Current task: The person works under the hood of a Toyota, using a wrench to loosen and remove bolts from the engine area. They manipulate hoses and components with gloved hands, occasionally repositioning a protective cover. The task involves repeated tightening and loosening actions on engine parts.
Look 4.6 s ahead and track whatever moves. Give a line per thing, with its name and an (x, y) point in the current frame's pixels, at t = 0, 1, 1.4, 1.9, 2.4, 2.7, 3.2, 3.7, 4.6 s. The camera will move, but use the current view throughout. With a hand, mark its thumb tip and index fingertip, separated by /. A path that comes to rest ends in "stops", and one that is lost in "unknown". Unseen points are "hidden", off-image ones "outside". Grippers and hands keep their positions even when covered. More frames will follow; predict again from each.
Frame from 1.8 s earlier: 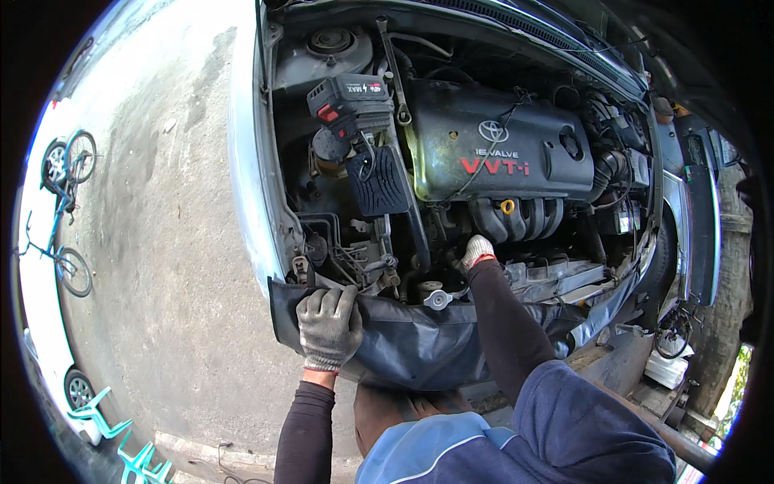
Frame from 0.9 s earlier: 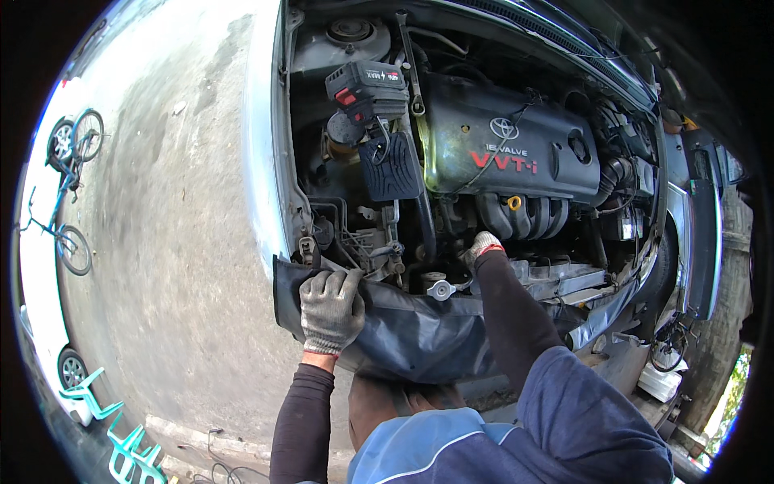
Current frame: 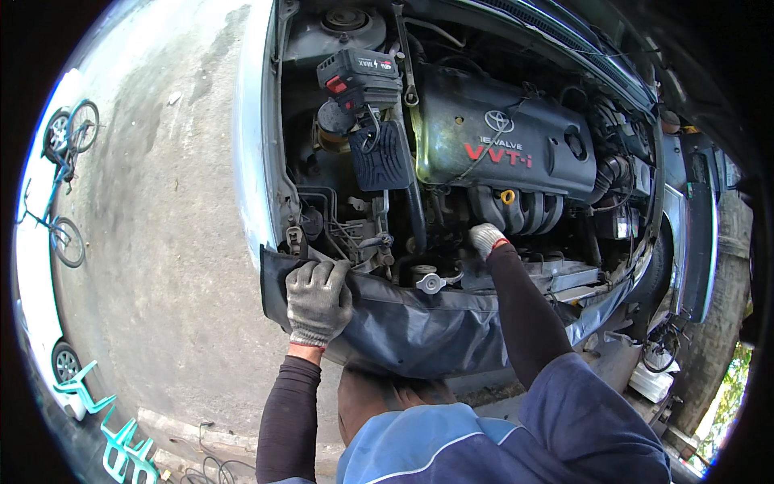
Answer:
left hand: (342, 287)/(344, 262) (341, 286)/(343, 263) (339, 285)/(343, 263) (337, 287)/(341, 265) (335, 291)/(338, 270) (335, 289)/(338, 269) (340, 290)/(338, 269) (337, 291)/(335, 269) (409, 402)/(408, 381)
right hand: (470, 242)/(474, 241) (472, 237)/(472, 236) (464, 250)/(466, 245) (464, 231)/(467, 231) (461, 233)/(463, 234) (455, 237)/(457, 237) (449, 238)/(449, 239) (450, 227)/(449, 225) (393, 447)/(387, 444)

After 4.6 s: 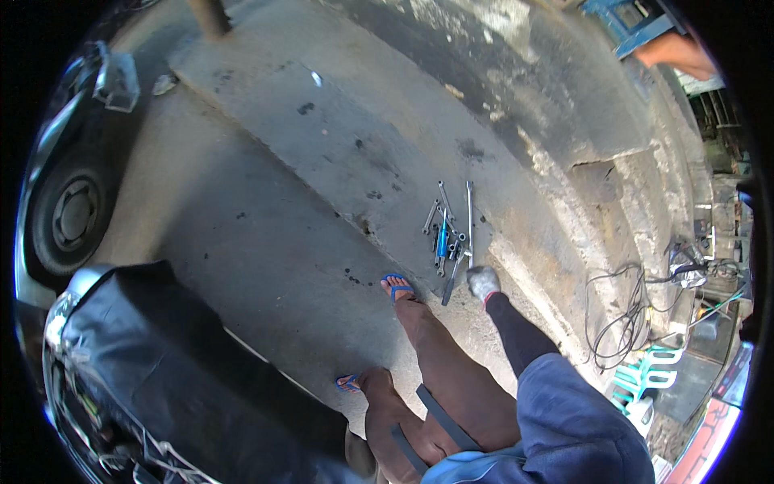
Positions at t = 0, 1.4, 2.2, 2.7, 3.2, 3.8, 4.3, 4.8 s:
silver socket wrench: (458, 263) hidden hidden outside hidden hidden hidden hidden
left hand: outside (355, 418)/(349, 417) outside outside outside stops
right hand: (464, 269)/(464, 276) (466, 232)/(469, 227) (393, 232)/(397, 235) outside outside outside (214, 480)/(215, 480) outside

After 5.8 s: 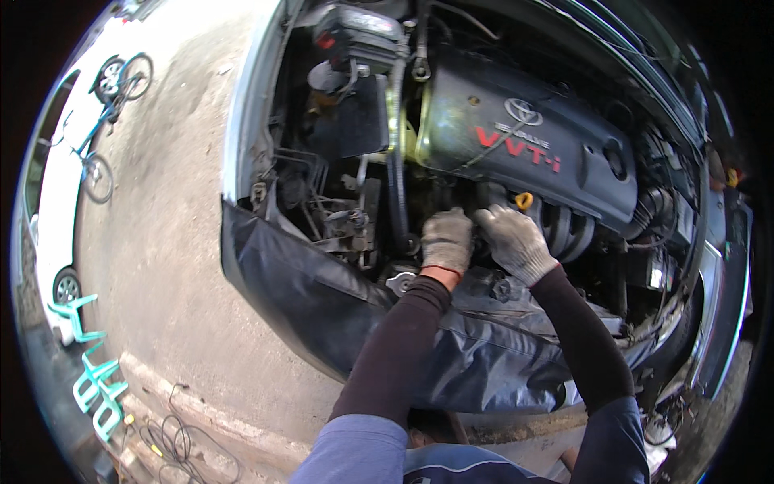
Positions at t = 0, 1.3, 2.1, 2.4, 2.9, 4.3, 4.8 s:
silver socket wrench: hidden hidden hidden hidden hidden (526, 325) (373, 476)
left hand: (461, 228)/(459, 225) (457, 238)/(448, 230) (458, 235)/(449, 229) (452, 230)/(448, 227) (454, 235)/(450, 231) (445, 266)/(449, 251) (360, 212)/(380, 200)
right hand: (489, 231)/(485, 223) (485, 236)/(487, 231) (473, 241)/(476, 235) (481, 238)/(484, 230) (485, 243)/(484, 233) (541, 345)/(542, 336) (395, 482)/(398, 482)

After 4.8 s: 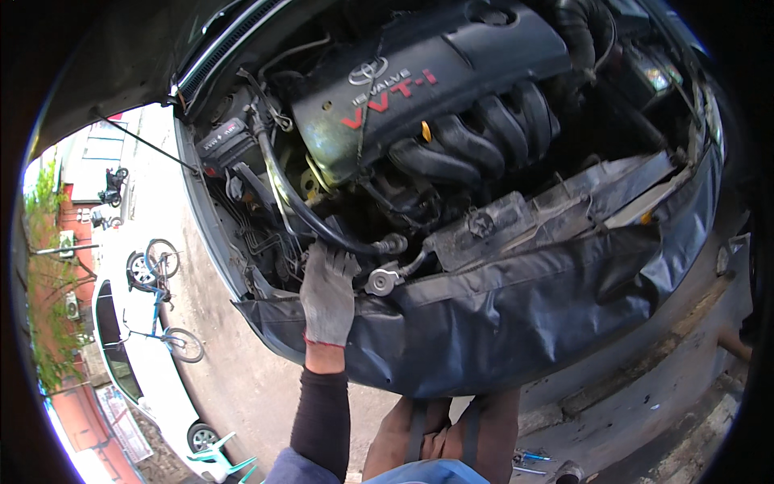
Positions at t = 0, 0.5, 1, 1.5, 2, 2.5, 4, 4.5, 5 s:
left hand: (312, 252)/(329, 232) (326, 214)/(345, 202) (366, 190)/(376, 191) (387, 199)/(378, 189) (385, 208)/(377, 198) (391, 219)/(379, 198) (392, 225)/(391, 220) (386, 222)/(369, 194) (369, 193)/(377, 191)
right hand: (553, 468)/(558, 466) (554, 436)/(558, 431) (476, 365)/(473, 355) (383, 233)/(391, 225) (376, 213)/(381, 203) (387, 217)/(390, 208) (395, 211)/(376, 190) (400, 219)/(387, 196) (394, 219)/(391, 205)

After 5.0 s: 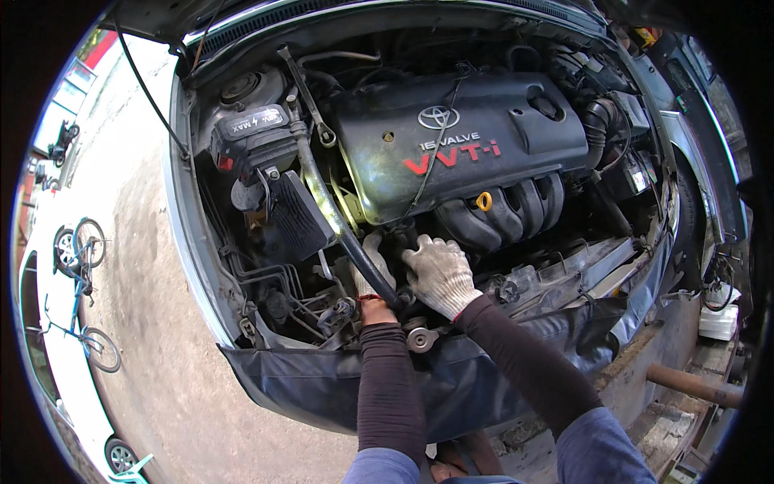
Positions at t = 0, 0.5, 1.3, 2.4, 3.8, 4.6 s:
left hand: (375, 235)/(376, 232) (374, 234)/(381, 238) (386, 253)/(374, 236) (376, 240)/(380, 237) (375, 227)/(385, 225) (370, 228)/(383, 224)
right hand: (413, 271)/(410, 255) (391, 269)/(391, 260) (411, 270)/(406, 256) (404, 254)/(406, 249) (394, 251)/(395, 245) (389, 249)/(390, 243)

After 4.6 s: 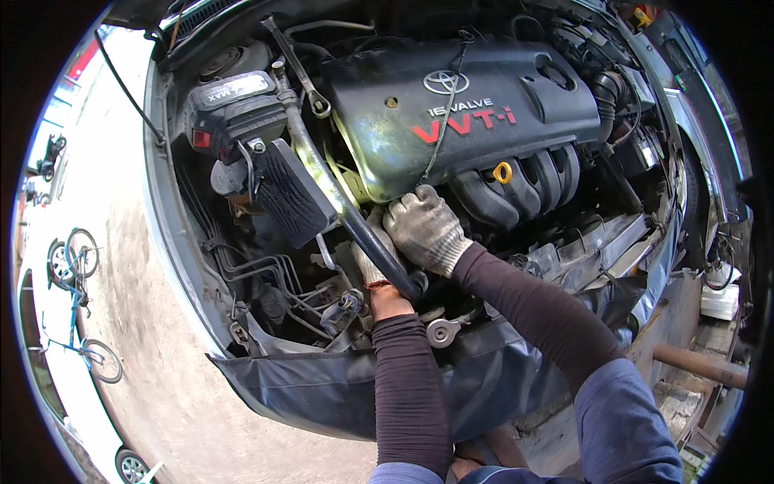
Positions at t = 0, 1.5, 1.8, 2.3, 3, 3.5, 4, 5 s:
right hand: (395, 231)/(396, 224) (401, 231)/(402, 226) (405, 229)/(404, 223) (429, 231)/(413, 220) (395, 228)/(401, 223) (393, 234)/(401, 227) (397, 232)/(402, 226) (411, 267)/(416, 263)

